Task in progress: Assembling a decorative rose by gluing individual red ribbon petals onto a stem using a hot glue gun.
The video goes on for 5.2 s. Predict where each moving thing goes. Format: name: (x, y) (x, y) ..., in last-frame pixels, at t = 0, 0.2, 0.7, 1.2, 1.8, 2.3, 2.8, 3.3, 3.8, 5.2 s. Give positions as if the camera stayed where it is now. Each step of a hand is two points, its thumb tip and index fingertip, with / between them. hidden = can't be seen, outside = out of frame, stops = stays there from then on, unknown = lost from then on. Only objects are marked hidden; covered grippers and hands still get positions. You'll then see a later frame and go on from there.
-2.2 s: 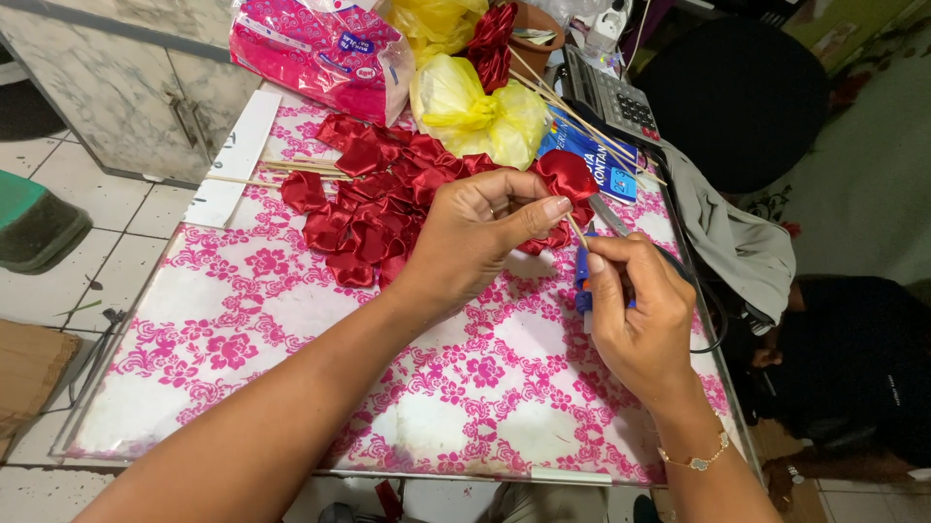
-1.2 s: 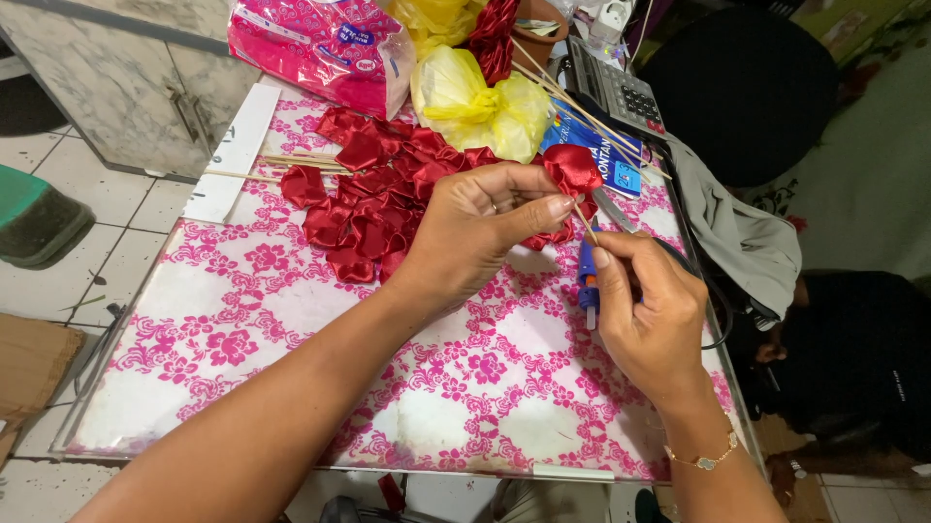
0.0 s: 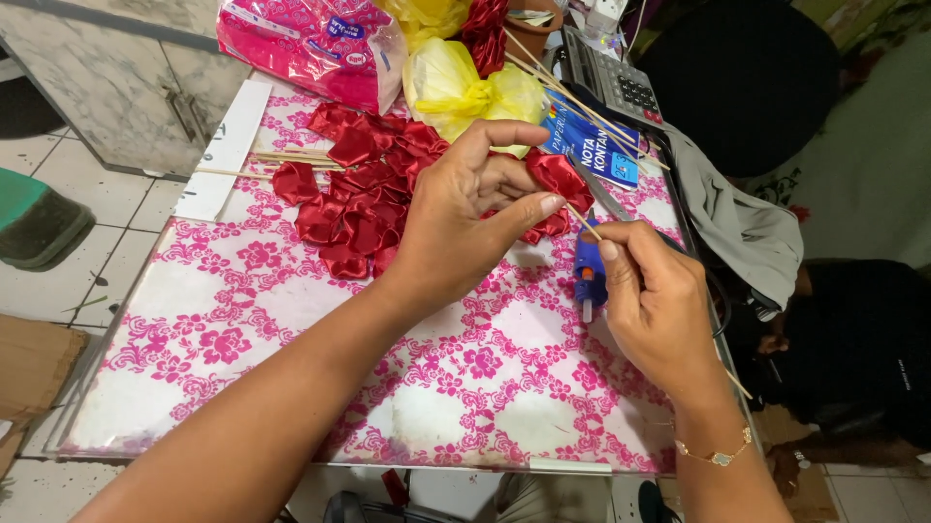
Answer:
wooden skewer with red ribbon rosebud: (580, 219) (583, 217) (579, 217) (584, 215) (583, 215) (578, 220) (581, 214) (565, 215) (580, 209) (563, 204)
left hand: (560, 201)/(546, 142) (560, 198)/(546, 144) (560, 198)/(550, 136) (562, 202)/(551, 133) (565, 204)/(549, 130) (560, 197)/(531, 125) (558, 193)/(540, 163) (559, 194)/(543, 207) (563, 212)/(563, 184) (543, 184)/(527, 188)
right hand: (607, 245)/(591, 240) (599, 247)/(601, 235) (601, 246)/(597, 234) (604, 244)/(598, 234) (603, 246)/(592, 234) (597, 249)/(586, 236) (599, 243)/(593, 231) (583, 242)/(576, 235) (599, 240)/(597, 235) (589, 236)/(590, 229)

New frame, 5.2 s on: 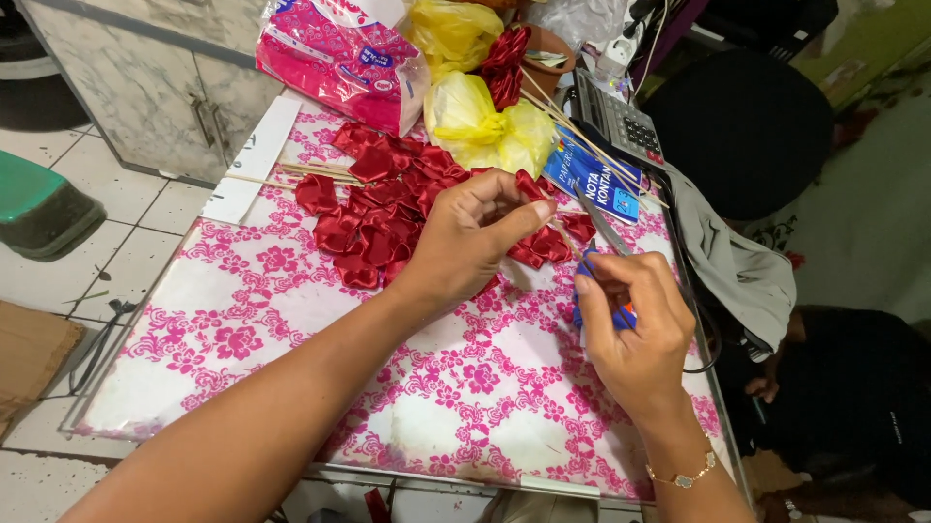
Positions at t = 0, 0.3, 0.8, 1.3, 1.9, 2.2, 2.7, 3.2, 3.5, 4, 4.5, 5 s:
wooden skewer with red ribbon rosebud: (566, 232) (580, 234) (571, 241) (573, 239) (578, 238) (532, 340) (548, 373) stops
blue hot glue gun: (596, 298) (596, 298) (596, 298) (596, 298) (596, 298) (596, 298) (597, 301) (656, 246) (655, 256) (603, 275) stops
red satin ribbon petal: hidden hidden hidden hidden hidden hidden (501, 206) (495, 184) (509, 210) (519, 209) stops
left hand: (549, 213)/(534, 216) (565, 224)/(561, 207) (563, 224)/(549, 216) (561, 220)/(543, 219) (499, 238)/(494, 190) (478, 238)/(477, 226) (481, 192)/(501, 190) (485, 201)/(494, 163) (497, 204)/(528, 179) (492, 213)/(539, 178) stops
right hand: (589, 263)/(590, 257) (602, 259)/(600, 257) (591, 261)/(591, 258) (593, 261)/(594, 258) (597, 272)/(594, 259) (545, 352)/(530, 349) (621, 333)/(618, 283) (645, 302)/(655, 251) (626, 285)/(609, 268) (591, 309)/(609, 348) (587, 310)/(601, 334) (595, 310)/(603, 321)

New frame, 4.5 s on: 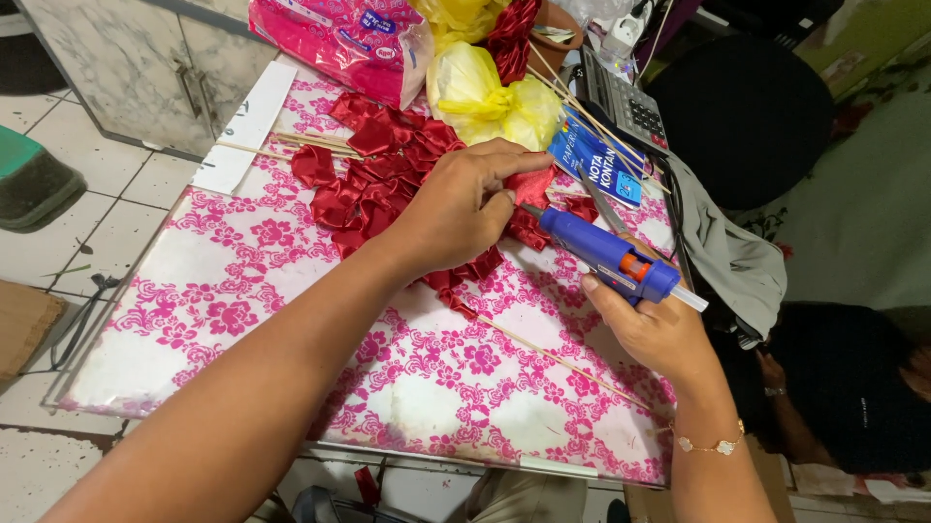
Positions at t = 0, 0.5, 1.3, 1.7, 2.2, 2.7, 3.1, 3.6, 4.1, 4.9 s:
blue hot glue gun: (610, 254) (611, 253) (634, 240) (640, 238) (623, 247) (610, 255) (626, 247) (638, 240) (614, 256) (634, 240)
red satin ribbon petal: (529, 186) (528, 182) (530, 184) (534, 192) (532, 183) (532, 184) (532, 184) (534, 193) (533, 185) (532, 165)
left hand: (501, 191)/(552, 155) (499, 191)/(550, 155) (500, 199)/(551, 158) (506, 206)/(557, 167) (501, 200)/(555, 156) (497, 195)/(551, 148) (500, 198)/(552, 154) (500, 204)/(547, 165) (503, 200)/(555, 153) (504, 183)/(549, 125)
right hand: (593, 292)/(607, 316) (599, 293)/(606, 304) (611, 271)/(622, 306) (613, 263)/(621, 303) (605, 282)/(615, 313) (600, 296)/(603, 306) (604, 281)/(616, 308) (611, 267)/(624, 303) (598, 298)/(606, 310) (620, 280)/(642, 268)

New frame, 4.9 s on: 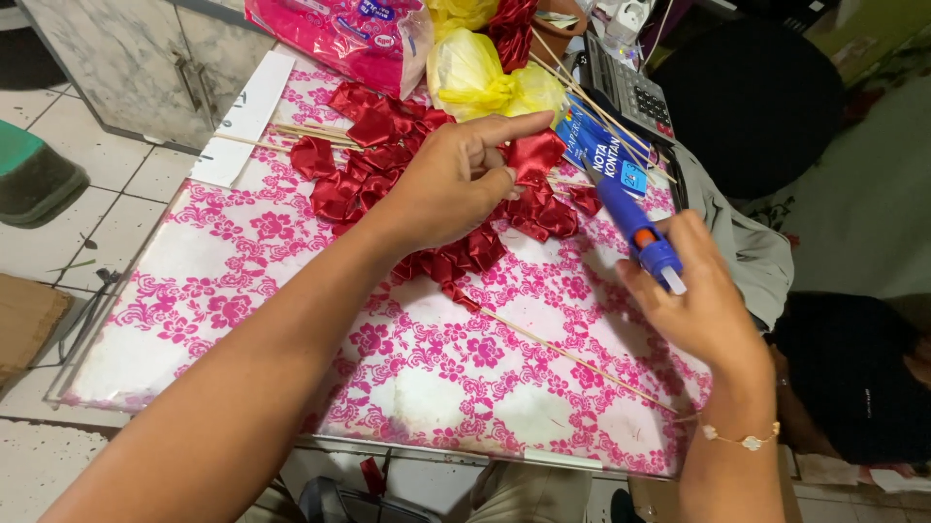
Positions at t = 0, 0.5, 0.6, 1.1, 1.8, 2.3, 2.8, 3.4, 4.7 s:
wooden skewer with red ribbon rosebud: (553, 347) (553, 347) (553, 347) (505, 318) (619, 224) (617, 220) (614, 222) (608, 223) (617, 230)
blue hot glue gun: (639, 232) (611, 280) (607, 278) (591, 272) stops
red satin ribbon petal: (534, 155) (528, 148) (525, 145) (523, 145) (574, 192) (577, 191) (579, 192) (582, 193) (591, 208)
left hand: (505, 175)/(551, 114) (501, 167)/(544, 102) (498, 166)/(541, 101) (492, 169)/(536, 102) (546, 217)/(583, 129) (547, 214)/(578, 131) (548, 215)/(584, 130) (549, 217)/(578, 127) (571, 232)/(591, 198)
right hand: (624, 272)/(647, 260) (627, 321)/(634, 285) (629, 310)/(626, 275) (515, 326)/(518, 323) (625, 231)/(629, 229) (622, 228)/(622, 226) (616, 227)/(618, 226) (611, 226)/(613, 225) (622, 238)/(626, 238)

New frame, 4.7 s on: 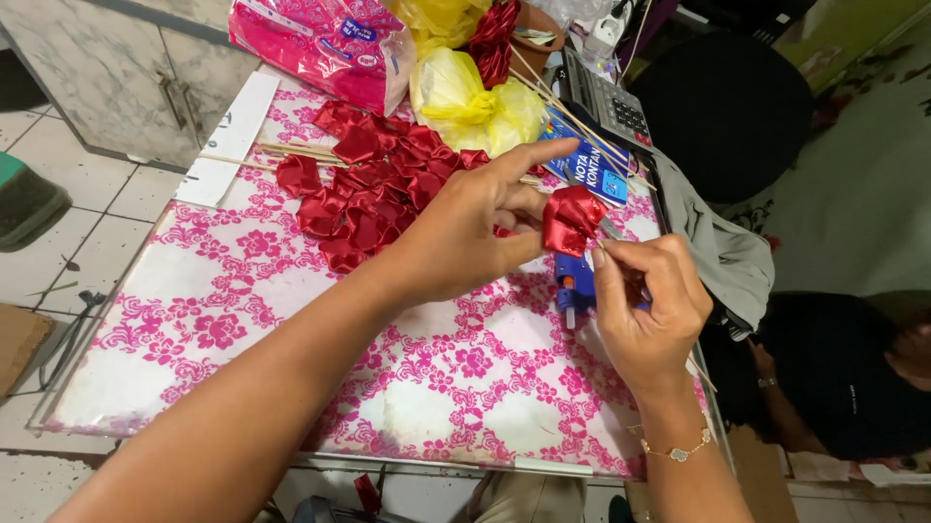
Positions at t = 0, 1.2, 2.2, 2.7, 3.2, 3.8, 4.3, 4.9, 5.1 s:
wooden skewer with red ribbon rosebud: (596, 240) (590, 242) (572, 248) (570, 249) (573, 251) (592, 246) (592, 245) (604, 244) (592, 246)
red satin ribbon petal: (570, 219) (576, 203) (558, 211) (553, 211) (553, 214) (577, 214) (579, 213) (589, 214) (574, 216)
left hand: (552, 243)/(569, 209) (580, 231)/(579, 164) (557, 223)/(575, 189) (554, 226)/(569, 181) (560, 228)/(569, 174) (582, 245)/(578, 155) (588, 241)/(572, 150) stops
right hand: (601, 247)/(605, 248) (597, 247)/(605, 264) (573, 257)/(586, 260) (572, 259)/(583, 255) (577, 262)/(579, 261) (598, 256)/(596, 258) (602, 258)/(595, 257) (611, 254)/(606, 256) (603, 257)/(596, 261)

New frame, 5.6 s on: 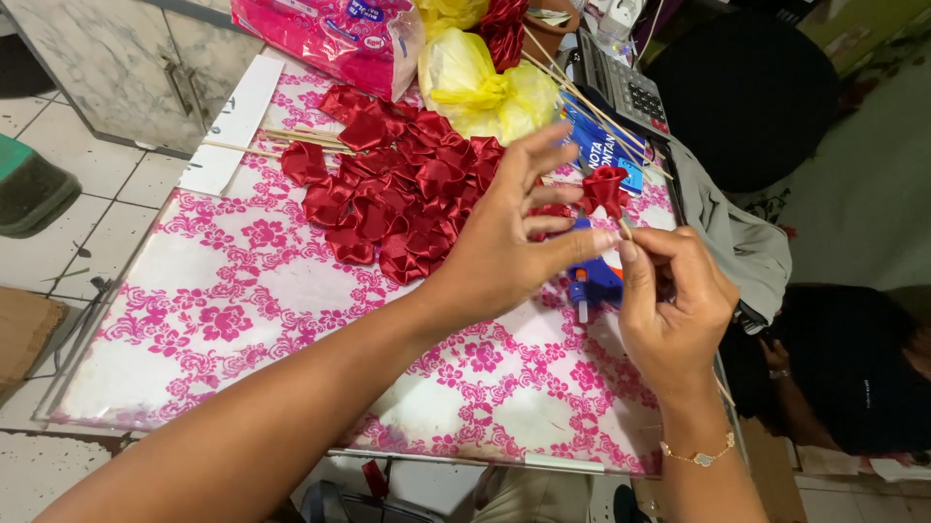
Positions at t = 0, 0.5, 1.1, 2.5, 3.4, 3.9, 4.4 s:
wooden skewer with red ribbon rosebud: (623, 225) (611, 232) (615, 223) (570, 295) (579, 347) stops
blue hot glue gun: (596, 276) (596, 276) (596, 276) (596, 276) (604, 276) (642, 246) (734, 227)
red satin ribbon petal: hidden hidden hidden hidden hidden (460, 144) (556, 193)
left hand: (609, 239)/(580, 142) (604, 222)/(582, 225) (603, 224)/(605, 205) (466, 157)/(476, 146) (438, 190)/(438, 184) (467, 141)/(487, 138) (552, 220)/(576, 167)
right hand: (626, 242)/(628, 238) (615, 247)/(613, 242) (622, 240)/(623, 234) (575, 274)/(579, 277) (623, 308)/(625, 257) (645, 298)/(642, 243) (649, 244)/(659, 230)

